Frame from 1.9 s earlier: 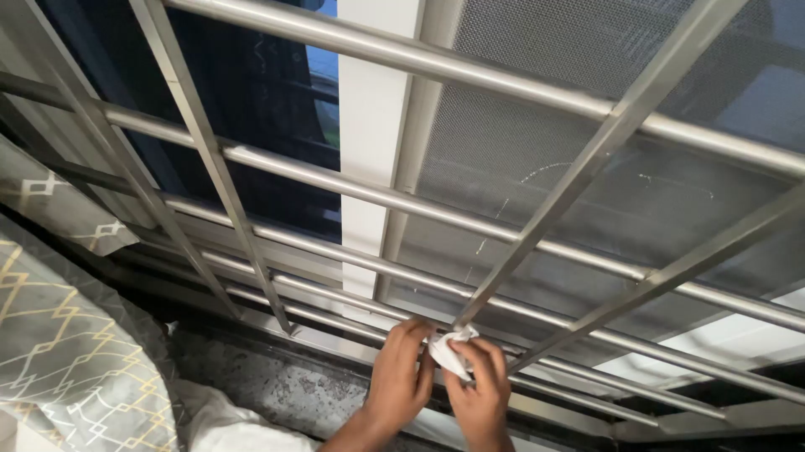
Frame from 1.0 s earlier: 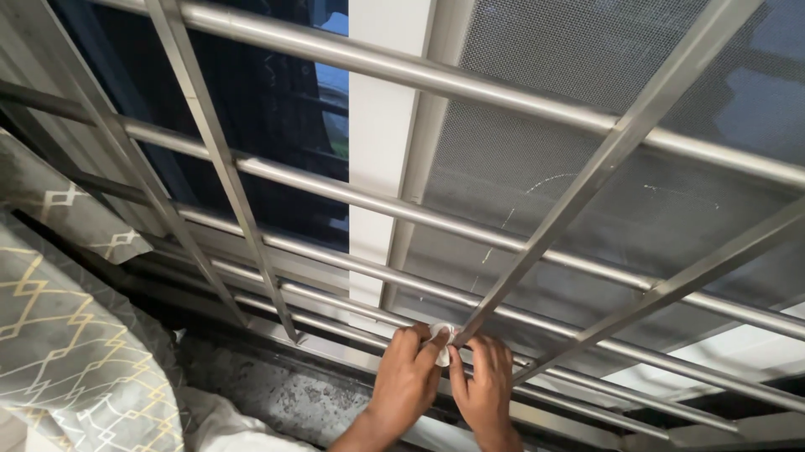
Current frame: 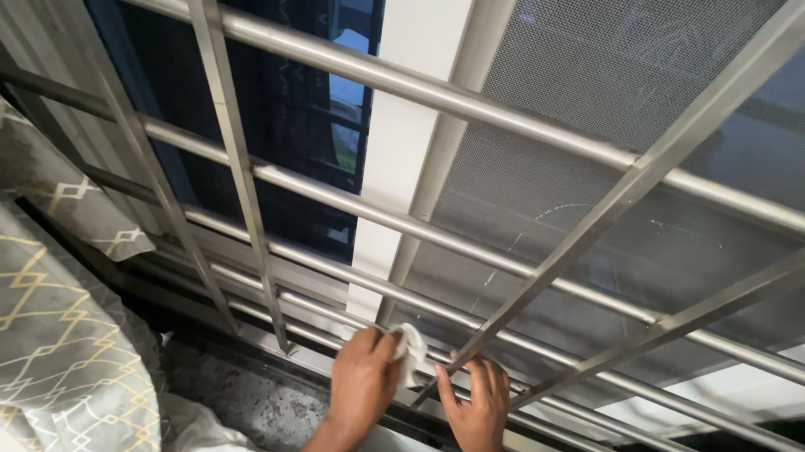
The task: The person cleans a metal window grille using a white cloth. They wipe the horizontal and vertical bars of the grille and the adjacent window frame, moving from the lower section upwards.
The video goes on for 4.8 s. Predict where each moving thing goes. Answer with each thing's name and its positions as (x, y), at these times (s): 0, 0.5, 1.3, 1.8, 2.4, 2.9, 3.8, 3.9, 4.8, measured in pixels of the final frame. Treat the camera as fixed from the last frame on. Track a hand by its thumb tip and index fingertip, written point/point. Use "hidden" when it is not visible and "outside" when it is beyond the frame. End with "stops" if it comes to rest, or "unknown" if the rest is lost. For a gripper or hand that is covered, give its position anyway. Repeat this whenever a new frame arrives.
crumpled white cloth: (409, 353) (387, 340) (373, 335) (347, 331) (326, 331) (329, 328) (302, 321) (298, 319) (279, 284)
left hand: (397, 360)/(400, 334) (377, 346)/(378, 320) (365, 352)/(364, 323) (338, 333)/(339, 314) (292, 321)/(246, 295) (284, 307)/(269, 292) (283, 313)/(272, 298) (284, 320)/(273, 302) (278, 306)/(259, 284)
right hand: (439, 368)/(458, 355) (464, 375)/(476, 366) (386, 343)/(392, 328) (354, 333)/(351, 322) (347, 323)/(330, 308) (343, 336)/(319, 321) (318, 318)/(297, 299) (314, 319)/(295, 303) (306, 295)/(301, 282)

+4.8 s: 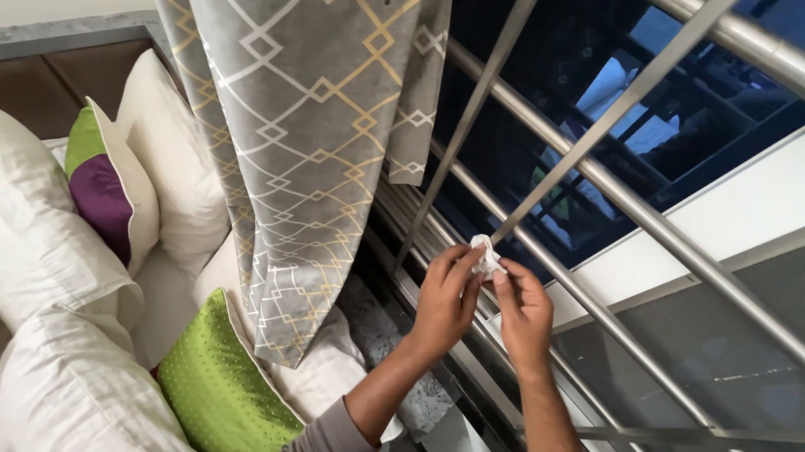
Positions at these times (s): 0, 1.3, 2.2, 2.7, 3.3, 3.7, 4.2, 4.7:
crumpled white cloth: (485, 256) (457, 285) (466, 310) (472, 316) (482, 324) (479, 321) (485, 321) (495, 331)
left hand: (482, 276)/(481, 249) (459, 293)/(452, 275) (455, 318)/(461, 307) (452, 318)/(464, 298) (454, 332)/(467, 312) (452, 331)/(465, 306) (455, 332)/(472, 305) (460, 346)/(467, 305)
right hand: (499, 277)/(497, 262) (502, 301)/(507, 291) (465, 328)/(470, 307) (488, 329)/(480, 305) (486, 339)/(484, 322) (475, 331)/(483, 320) (479, 334)/(489, 313) (488, 344)/(497, 331)

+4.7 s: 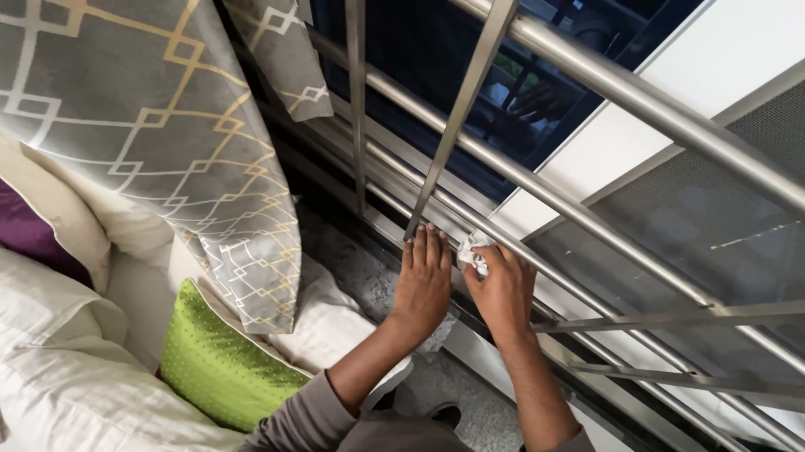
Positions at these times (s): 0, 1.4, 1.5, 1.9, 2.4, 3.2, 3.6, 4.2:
crumpled white cloth: (474, 251) (495, 274) (495, 275) (499, 276) (509, 287) (530, 302) (535, 343) (559, 342)
left hand: (442, 275)/(439, 232) (463, 291)/(468, 245) (461, 285)/(468, 248) (477, 304)/(479, 256) (477, 308)/(497, 272) (489, 306)/(513, 276) (504, 314)/(518, 280) (550, 335)/(560, 321)
right hand: (470, 266)/(477, 250) (499, 286)/(494, 267) (501, 288)/(498, 264) (502, 294)/(504, 271) (511, 307)/(512, 281) (525, 322)/(533, 293) (548, 358)/(552, 336) (550, 347)/(566, 332)

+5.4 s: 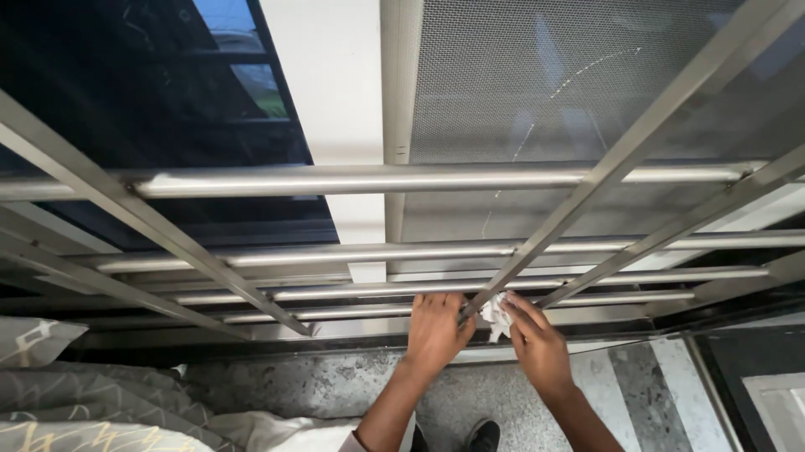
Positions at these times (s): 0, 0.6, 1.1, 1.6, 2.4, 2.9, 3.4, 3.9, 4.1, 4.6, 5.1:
crumpled white cloth: (497, 315) (492, 313) (534, 335) (550, 311) (552, 304) (540, 317) (580, 313) (599, 313) (601, 318) (638, 314) (622, 309)
left hand: (471, 318)/(461, 303) (472, 317)/(461, 304) (472, 331)/(463, 311) (525, 323)/(518, 301) (532, 318)/(512, 298) (540, 317)/(518, 304) (544, 308)/(513, 304) (541, 304)/(512, 308) (542, 305)/(512, 308) (541, 303)/(510, 305) (540, 305)/(513, 312)
right hand: (512, 323)/(503, 303) (508, 323)/(500, 303) (559, 344)/(557, 329) (545, 327)/(548, 307) (545, 316)/(544, 300) (550, 316)/(540, 302) (582, 316)/(571, 299) (598, 315)/(592, 299) (604, 318)/(591, 301) (649, 306)/(643, 295) (618, 322)/(632, 313)

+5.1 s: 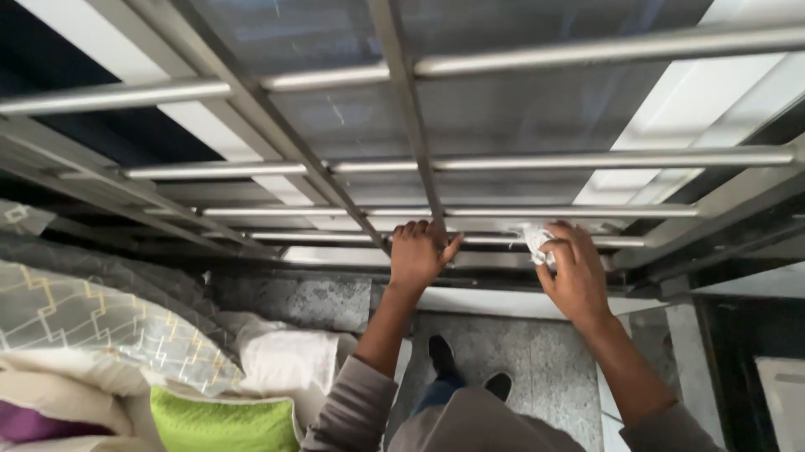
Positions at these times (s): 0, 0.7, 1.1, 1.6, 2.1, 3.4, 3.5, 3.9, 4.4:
crumpled white cloth: (541, 245) (568, 241) (548, 232) (586, 244) (600, 238) (575, 247) (586, 247) (547, 244) (530, 249)
right hand: (537, 259)/(547, 249) (567, 259)/(569, 243) (550, 257)/(539, 235) (593, 265)/(581, 239) (599, 260)/(594, 236) (600, 261)/(585, 245) (608, 267)/(604, 260) (558, 258)/(556, 240) (545, 251)/(532, 238)

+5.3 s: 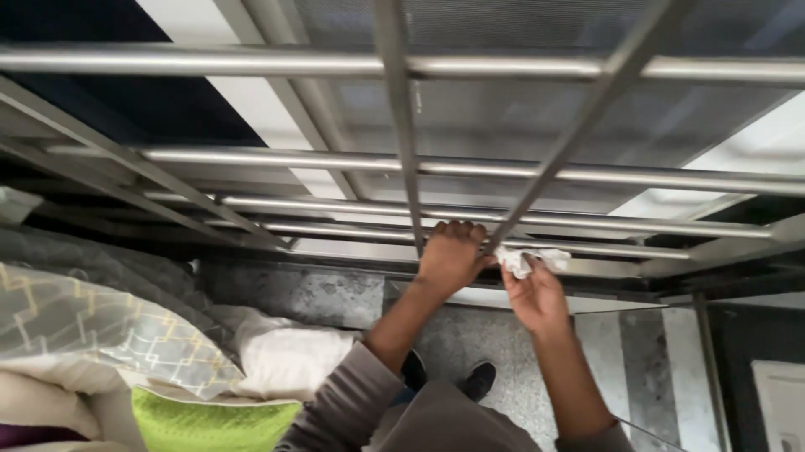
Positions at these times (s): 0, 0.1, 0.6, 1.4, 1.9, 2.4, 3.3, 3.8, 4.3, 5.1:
crumpled white cloth: (528, 260) (532, 260) (505, 267) (484, 272) (491, 267) (503, 266) (514, 264) (525, 262) (539, 264) (561, 272)
left hand: (493, 262)/(477, 235) (490, 260)/(477, 236) (468, 271)/(474, 251) (463, 283)/(472, 251) (460, 273)/(471, 251) (473, 283)/(472, 248) (478, 263)/(468, 259) (478, 274)/(472, 260) (508, 304)/(511, 262) (513, 303)/(519, 267)
right hand: (536, 260)/(528, 254) (538, 259)/(532, 252) (507, 276)/(513, 254) (484, 285)/(491, 256) (480, 279)/(500, 247) (518, 274)/(512, 253) (519, 266)/(528, 248) (499, 282)/(512, 254) (514, 298)/(521, 264) (532, 314)/(544, 276)

